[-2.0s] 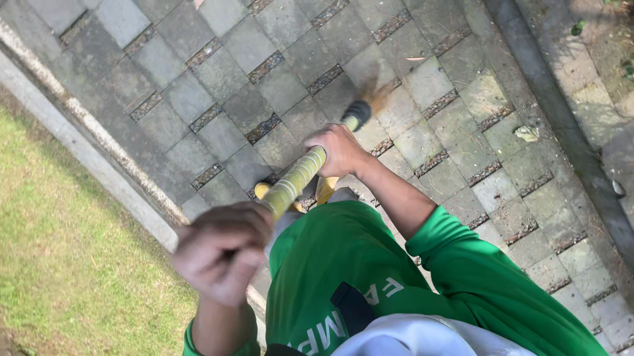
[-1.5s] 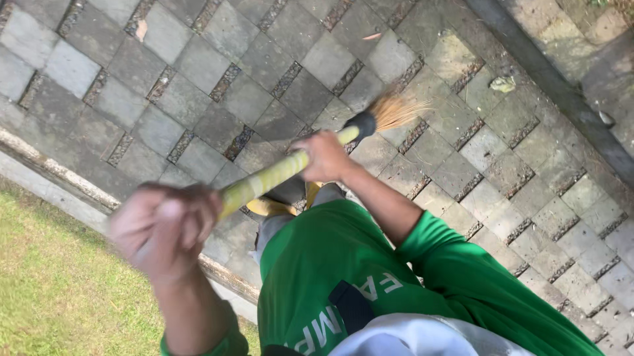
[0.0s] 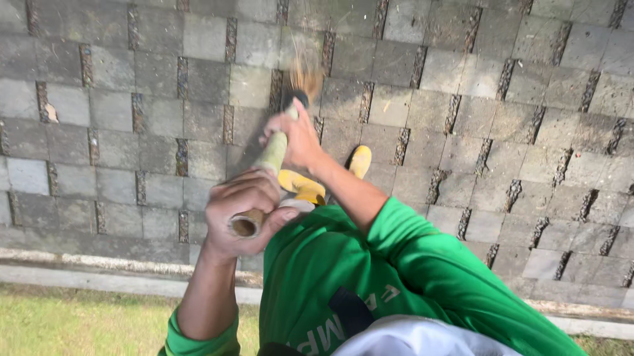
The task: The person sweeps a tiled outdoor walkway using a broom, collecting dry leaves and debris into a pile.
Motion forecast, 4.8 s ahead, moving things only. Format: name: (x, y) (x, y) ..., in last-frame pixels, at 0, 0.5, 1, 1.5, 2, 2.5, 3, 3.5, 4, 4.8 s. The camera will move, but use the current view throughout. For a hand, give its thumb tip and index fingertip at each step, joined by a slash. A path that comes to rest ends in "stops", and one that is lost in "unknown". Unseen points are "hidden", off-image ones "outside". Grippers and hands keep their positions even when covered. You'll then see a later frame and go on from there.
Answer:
bamboo-handled straw broom: (280, 138) (386, 178) (439, 166) (409, 112) (306, 61) (308, 59) (157, 54) outside outside outside
left hand: (298, 213)/(268, 218) (399, 221)/(369, 217) (525, 297)/(458, 256) (531, 249)/(465, 246) (328, 140)/(300, 181) (269, 80)/(263, 114) (222, 5)/(205, 56) outside/(88, 22) outside outside
right hand: (261, 150)/(269, 143) (351, 181)/(352, 173) (379, 168)/(386, 162) (357, 131)/(361, 120) (294, 99)/(287, 81) (321, 89)/(315, 85) (222, 99)/(203, 94) (248, 34)/(229, 34) outside outside

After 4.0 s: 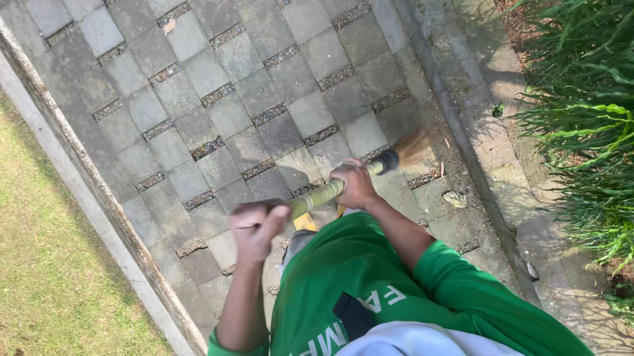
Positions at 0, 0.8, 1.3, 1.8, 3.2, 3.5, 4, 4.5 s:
bamboo-handled straw broom: (339, 185) (385, 202) (387, 232) (420, 216) (464, 351) outside outside outside
slender pinkish dry leaf: (442, 169) (442, 169) (442, 169) (442, 169) (483, 303) (497, 338) stops
left hand: (290, 207)/(269, 230) (354, 219)/(315, 235) (364, 257)/(334, 272) (429, 271)/(402, 272) outside outside outside outside
right hand: (332, 193)/(331, 181) (362, 215)/(362, 197) (367, 233)/(365, 219) (393, 208)/(396, 195) (424, 323)/(421, 309) (432, 344)/(427, 325) outside/(434, 345) outside/(423, 355)

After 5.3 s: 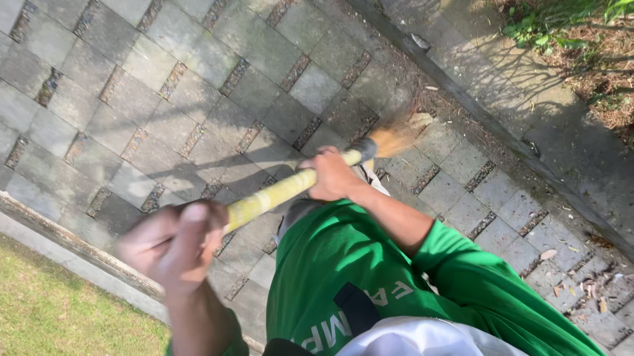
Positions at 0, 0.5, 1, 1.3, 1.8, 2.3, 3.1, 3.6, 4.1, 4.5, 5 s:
bamboo-handled straw broom: (309, 177) (376, 207) (404, 215) (430, 214) (455, 190) (476, 183) (470, 253) (452, 273) (426, 343) outside outside
pile of dry brown needles and debris: (416, 111) (436, 116) (436, 116) (488, 137) (529, 161) (633, 217) (611, 247) (489, 186) stops
left hand: (197, 214)/(201, 246) (327, 249)/(319, 283) (420, 267)/(402, 298) (428, 300)/(406, 323) (455, 218)/(435, 239) (502, 216)/(477, 231) (467, 278)/(450, 305) (457, 324)/(444, 345) outside outside outside
right hand: (315, 188)/(302, 172) (363, 218)/(348, 201) (376, 223)/(368, 210) (399, 214)/(392, 200) (423, 191)/(420, 177) (434, 184)/(435, 172) (439, 245)/(431, 234) (426, 262)/(418, 250) (389, 318)/(383, 311) (434, 337)/(424, 332) (468, 337)/(459, 329)

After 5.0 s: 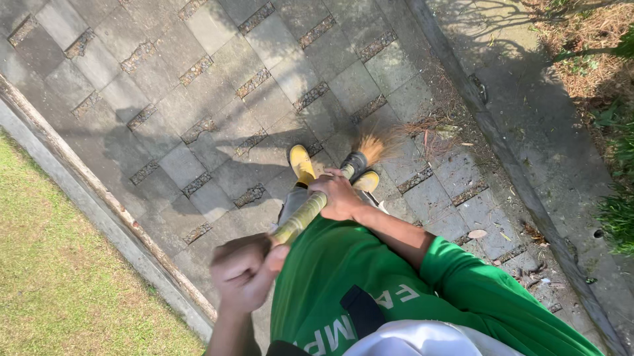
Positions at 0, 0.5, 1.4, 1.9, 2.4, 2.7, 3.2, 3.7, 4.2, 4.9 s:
bamboo-handled straw broom: (322, 196) (368, 195) (424, 188) (445, 189) (456, 187) (473, 182) (474, 228) (406, 283) (331, 283) (328, 334)
pile of dry brown needles and debris: (433, 131) (433, 131) (433, 131) (433, 131) (494, 188) (482, 192) stops
left hand: (275, 236)/(251, 268) (366, 237)/(335, 257) (452, 292)/(410, 297) (463, 233)/(417, 250) (462, 188)/(428, 206) (519, 272)/(478, 267) (519, 321)/(466, 318) (353, 289)/(330, 310) outside outside
right hand: (316, 208)/(308, 196) (346, 202)/(342, 189) (384, 189)/(387, 176) (406, 187)/(406, 175) (418, 184)/(421, 175) (418, 186)/(424, 173) (411, 209)/(425, 209) (384, 273)/(385, 261) (314, 275)/(316, 263) (312, 321)/(309, 308)

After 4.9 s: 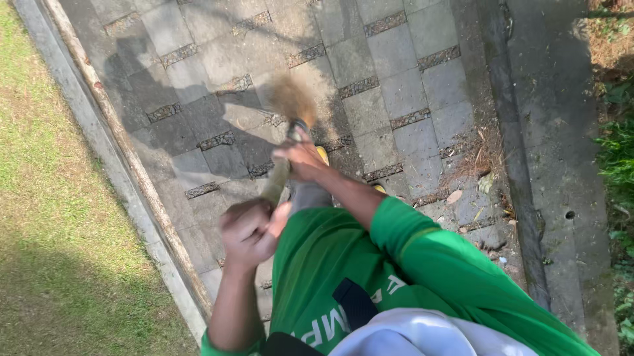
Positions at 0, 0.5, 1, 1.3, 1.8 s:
bamboo-handled straw broom: (284, 161) (248, 139) (231, 201) (327, 212) (398, 183)
left hand: (289, 205)/(261, 234) (292, 198)/(262, 221) outside (303, 267)/(273, 292) (441, 246)/(416, 254)
right hand: (269, 178)/(270, 163) (245, 154)/(246, 136) (245, 212)/(241, 196) (316, 212)/(319, 203) (372, 176)/(379, 161)

